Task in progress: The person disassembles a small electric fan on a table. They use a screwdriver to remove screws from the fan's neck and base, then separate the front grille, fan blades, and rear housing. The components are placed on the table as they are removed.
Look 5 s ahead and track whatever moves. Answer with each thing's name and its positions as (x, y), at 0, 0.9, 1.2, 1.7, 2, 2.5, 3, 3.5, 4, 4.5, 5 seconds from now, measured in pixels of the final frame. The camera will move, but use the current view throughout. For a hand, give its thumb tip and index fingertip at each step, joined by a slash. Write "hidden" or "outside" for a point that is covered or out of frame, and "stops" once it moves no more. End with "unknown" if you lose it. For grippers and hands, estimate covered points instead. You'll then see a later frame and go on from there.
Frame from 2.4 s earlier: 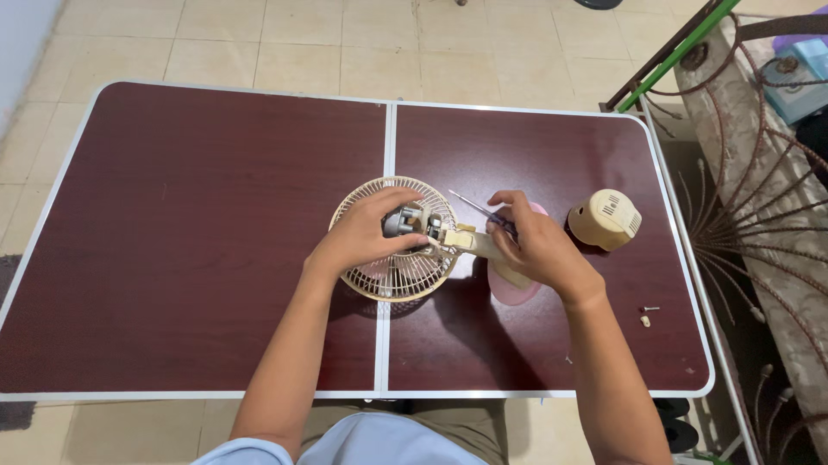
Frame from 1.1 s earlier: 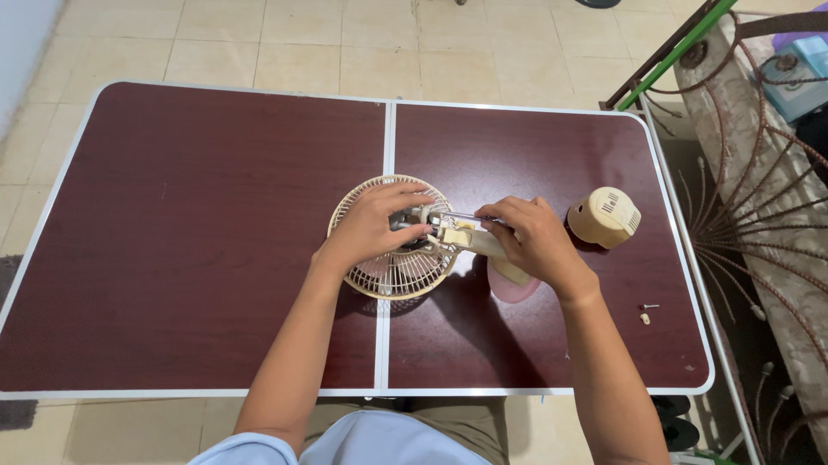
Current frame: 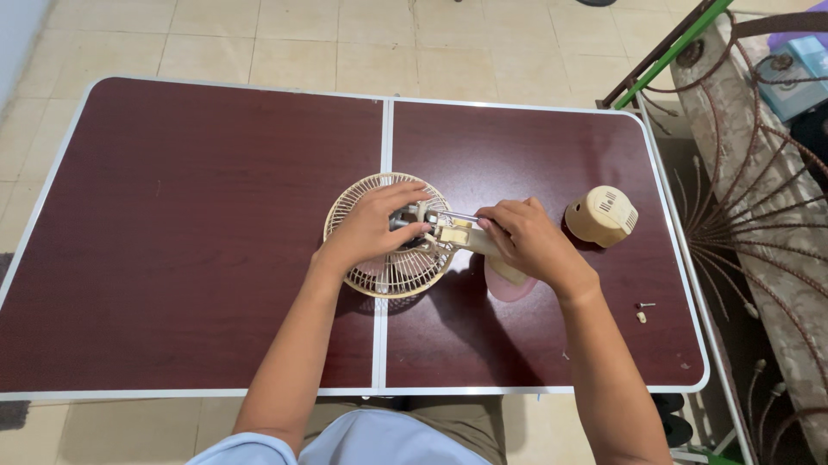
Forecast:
small cream and pink electric fan: (422, 238) (420, 237) (422, 237) (422, 237) (421, 237) (421, 237) (421, 237) (420, 235) (420, 229) (421, 216) (420, 213)
purple-handled screwdriver: (479, 218) (477, 217) (478, 216) (479, 215) (479, 219) (479, 217) (479, 218) (479, 215) (480, 208) (478, 189) (477, 186)
left hand: (428, 230)/(430, 196) (429, 233)/(431, 196) (429, 232)/(433, 196) (430, 234)/(432, 197) (429, 234)/(431, 199) (428, 235)/(430, 200) (429, 234)/(431, 198) (433, 225)/(429, 195) (432, 213)/(429, 189) (432, 196)/(429, 175) (433, 191)/(430, 169)
right hand: (481, 226)/(478, 220) (477, 233)/(482, 219) (482, 227)/(484, 212) (483, 225)/(485, 213) (481, 223)/(484, 214) (483, 225)/(486, 215) (481, 227)/(485, 216) (484, 223)/(485, 216) (480, 218)/(486, 203) (479, 196)/(482, 186) (480, 194)/(483, 183)

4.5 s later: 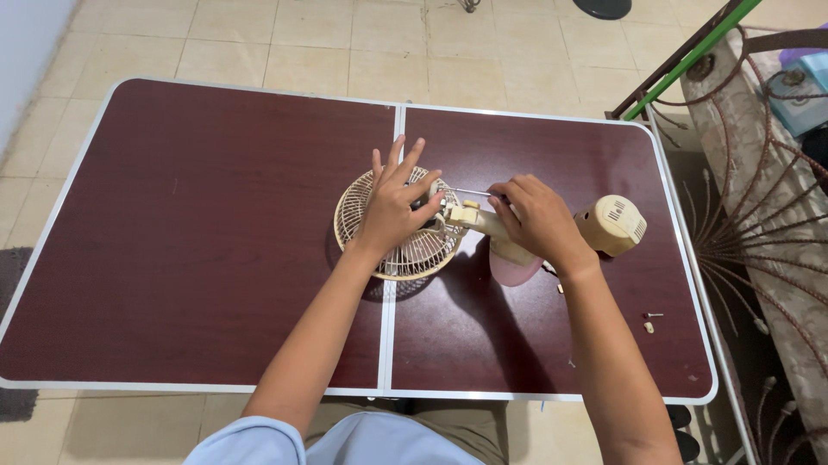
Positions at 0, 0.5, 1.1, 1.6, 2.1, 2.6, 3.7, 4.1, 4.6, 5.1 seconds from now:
purple-handled screwdriver: (489, 194) (488, 191) (488, 196) (560, 177) (571, 220) (567, 229) (573, 234) stops
right hand: (490, 201)/(493, 191) (491, 199)/(494, 188) (488, 205)/(492, 191) (559, 185)/(567, 173) (569, 226)/(575, 218) (571, 236)/(575, 229) (449, 190)/(451, 186) (435, 194)/(438, 188) stops

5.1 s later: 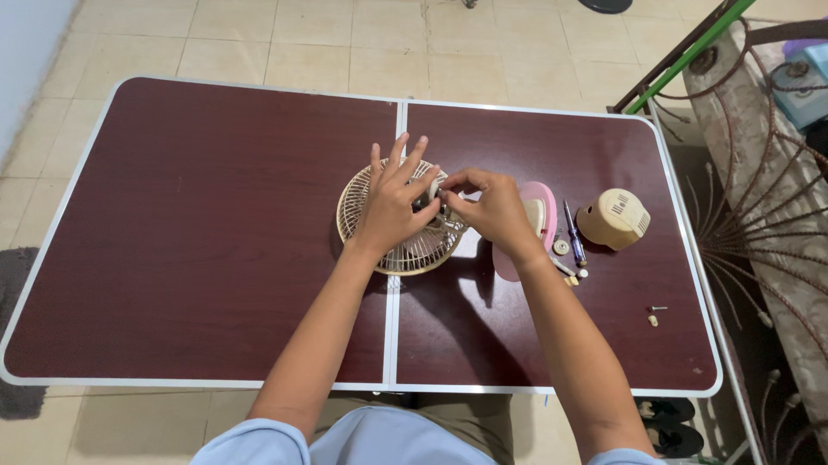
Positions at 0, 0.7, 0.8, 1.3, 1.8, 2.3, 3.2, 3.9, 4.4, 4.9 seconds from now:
tiny dark screw: (441, 192) (501, 183) (515, 184) (585, 206) hidden hidden hidden hidden (598, 283) (598, 283)
left hand: (439, 204)/(439, 172) (482, 210)/(482, 172) (491, 211)/(491, 173) (552, 245)/(560, 205) (600, 308)/(616, 277) (583, 312)/(598, 285) (593, 281)/(619, 242) (536, 239)/(552, 196) (500, 227)/(506, 181) (452, 224)/(447, 170)
right hand: (445, 195)/(443, 184) (504, 190)/(505, 185) (517, 191)/(518, 185) (583, 216)/(589, 211) (601, 258)/(608, 249) (597, 266)/(598, 259) (615, 238)/(628, 218) (577, 213)/(586, 191) (531, 210)/(533, 191) (472, 213)/(473, 196)

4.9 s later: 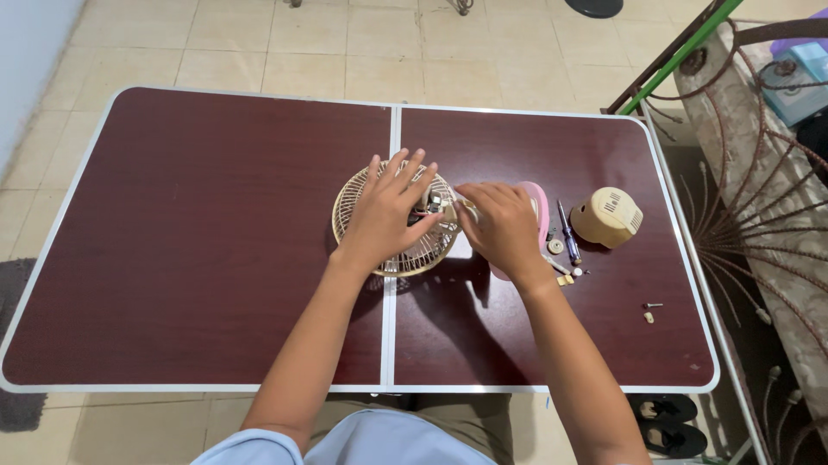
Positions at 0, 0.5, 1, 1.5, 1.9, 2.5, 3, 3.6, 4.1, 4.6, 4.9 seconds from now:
cream plastic gear: (428, 199) (428, 199) (420, 192) (420, 191) (419, 191) (417, 194) (415, 193) (419, 193) (426, 191) (438, 194) (458, 194)
left hand: (440, 218)/(433, 165) (419, 211)/(422, 173) (415, 208)/(423, 176) (416, 207)/(422, 176) (415, 207)/(422, 176) (419, 215)/(421, 178) (416, 208)/(417, 176) (413, 210)/(422, 179) (421, 214)/(424, 171) (443, 225)/(431, 163) (458, 229)/(449, 160)
right hand: (459, 206)/(459, 190) (426, 198)/(426, 177) (426, 197)/(427, 182) (428, 197)/(430, 185) (426, 199)/(431, 187) (427, 199)/(427, 188) (429, 195)/(430, 181) (421, 205)/(425, 174) (425, 207)/(428, 174) (437, 211)/(442, 182) (457, 211)/(466, 182)

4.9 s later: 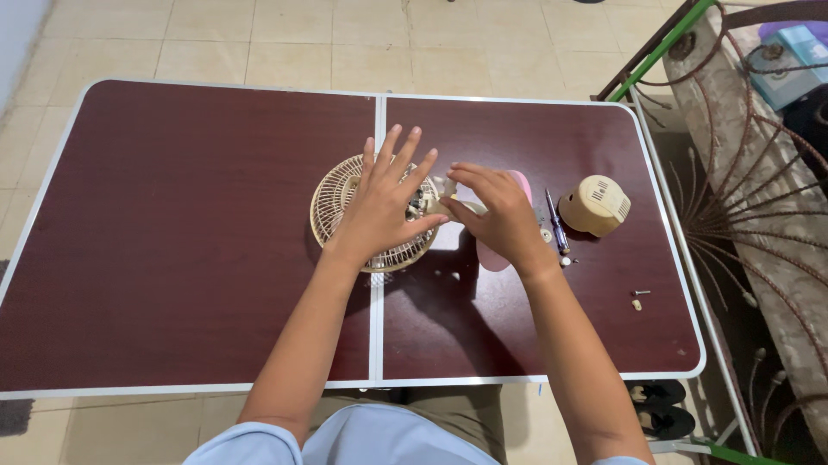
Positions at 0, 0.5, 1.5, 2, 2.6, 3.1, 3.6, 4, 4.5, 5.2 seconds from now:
small cream and pink electric fan: (411, 212) (411, 212) (411, 212) (411, 212) (411, 212) (411, 212) (411, 212) (411, 212) (405, 216) (390, 208)
cream plastic gear: (445, 187) (506, 194) (574, 240) hidden hidden (555, 255) stops
left hand: (446, 223)/(435, 152) (504, 245)/(504, 170) (570, 300)/(579, 237) (560, 314)/(571, 254) (575, 324)/(596, 264) (555, 285)/(566, 219) (504, 253)/(502, 183) (441, 224)/(424, 163) (392, 228)/(382, 168) (378, 199)/(377, 149)
right hand: (445, 204)/(453, 174) (498, 207)/(518, 193) (566, 250)/(582, 229) (558, 261)/(565, 247) (564, 255)/(570, 242) (561, 227)/(573, 203) (526, 215)/(537, 187) (471, 217)/(477, 181) (428, 228)/(437, 190) (423, 215)/(428, 192)

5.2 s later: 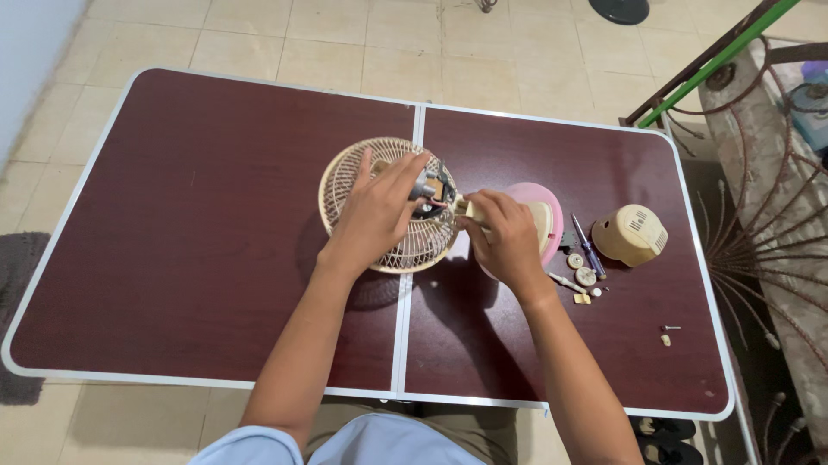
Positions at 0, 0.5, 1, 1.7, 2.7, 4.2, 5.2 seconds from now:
small cream and pink electric fan: (430, 212) (414, 188) (420, 184) (436, 180) (452, 180) (450, 174) (447, 175)
left hand: (419, 201)/(424, 153) (440, 184)/(468, 128) (474, 208)/(496, 153) (492, 199)/(511, 162) (444, 253)/(403, 139) (433, 205)/(434, 194) (430, 204)/(430, 203)
right hand: (461, 221)/(468, 198) (462, 207)/(467, 188) (475, 210)/(478, 194) (487, 215)/(488, 200) (500, 201)/(531, 160) (442, 196)/(449, 156) (434, 204)/(451, 169)

